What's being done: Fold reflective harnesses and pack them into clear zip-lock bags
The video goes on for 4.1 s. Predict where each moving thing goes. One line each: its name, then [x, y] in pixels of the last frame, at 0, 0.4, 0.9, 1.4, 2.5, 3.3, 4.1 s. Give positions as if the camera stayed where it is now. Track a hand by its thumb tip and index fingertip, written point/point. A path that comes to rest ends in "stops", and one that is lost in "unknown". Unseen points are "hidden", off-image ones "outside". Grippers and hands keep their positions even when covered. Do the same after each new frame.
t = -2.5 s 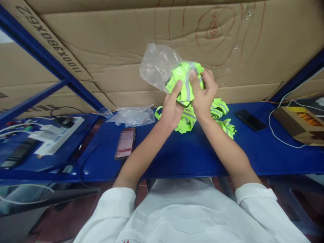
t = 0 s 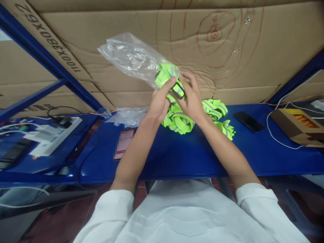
neon reflective harness: [170, 81] [173, 79] [167, 87] [169, 77] [158, 64] [180, 92] [180, 117]
clear zip-lock bag: [136, 59] [155, 36] [144, 40] [153, 42] [152, 57] [183, 82] [182, 111]
left hand: [175, 76]/[178, 77] [164, 69]/[154, 57] [169, 70]/[167, 69] [178, 75]/[178, 73] [172, 76]/[172, 78] [179, 89]/[183, 106] [185, 104]/[180, 99]
right hand: [170, 93]/[171, 75] [181, 80]/[172, 75] [175, 83]/[160, 84] [180, 74]/[172, 71] [178, 92]/[187, 74] [189, 72]/[190, 80] [187, 103]/[187, 93]

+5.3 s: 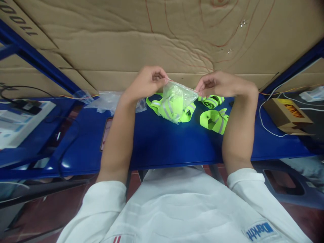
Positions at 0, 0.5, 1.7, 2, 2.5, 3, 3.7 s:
neon reflective harness: [175, 105] [173, 104] [178, 111] [177, 116] [176, 118] [176, 118] [182, 114]
clear zip-lock bag: [177, 101] [175, 99] [180, 107] [179, 112] [177, 114] [176, 115] [182, 109]
left hand: [172, 82]/[168, 83] [172, 76]/[172, 79] [179, 92]/[176, 94] [180, 97]/[179, 97] [181, 100]/[182, 99] [181, 99]/[180, 100] [169, 100]/[172, 98]
right hand: [198, 96]/[195, 96] [192, 96]/[191, 95] [193, 96]/[198, 97] [190, 101]/[195, 99] [187, 102]/[188, 101] [184, 101]/[184, 100] [191, 95]/[191, 95]

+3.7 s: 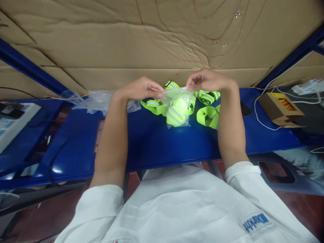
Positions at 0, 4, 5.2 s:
neon reflective harness: [178, 111] [227, 86] [228, 86]
clear zip-lock bag: [178, 106] [224, 82] [225, 82]
neon reflective harness: [159, 106] [174, 102] [152, 37]
left hand: [165, 97]/[167, 95] [172, 106]/[173, 92] [128, 27]/[150, 27]
right hand: [187, 91]/[187, 91] [229, 77]/[234, 67] unknown

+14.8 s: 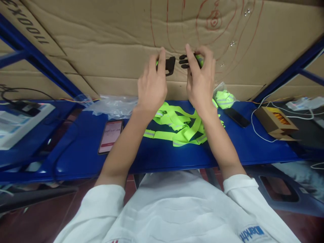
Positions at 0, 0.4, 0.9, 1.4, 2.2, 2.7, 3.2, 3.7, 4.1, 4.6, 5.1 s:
neon reflective harness: [181, 130] [182, 131] [181, 131] [184, 105] [182, 106] [180, 103] [181, 109] [186, 97] [179, 98] [181, 99] [184, 94]
left hand: [166, 77]/[165, 47] [165, 76]/[165, 49] [169, 80]/[172, 55] [181, 74]/[170, 49] [181, 73]/[181, 76] [192, 90]/[190, 83] [192, 107]/[192, 100] [195, 107]/[196, 95] [192, 103]/[189, 98] [190, 106]/[195, 102] [191, 112]/[194, 107]
right hand: [194, 69]/[183, 45] [192, 74]/[185, 49] [175, 78]/[174, 54] [177, 65]/[178, 70] [190, 67]/[185, 76] [187, 60]/[177, 75] [188, 81]/[190, 90] [195, 66]/[197, 71] [185, 76]/[191, 91] [184, 85]/[179, 71] [190, 67]/[186, 81]

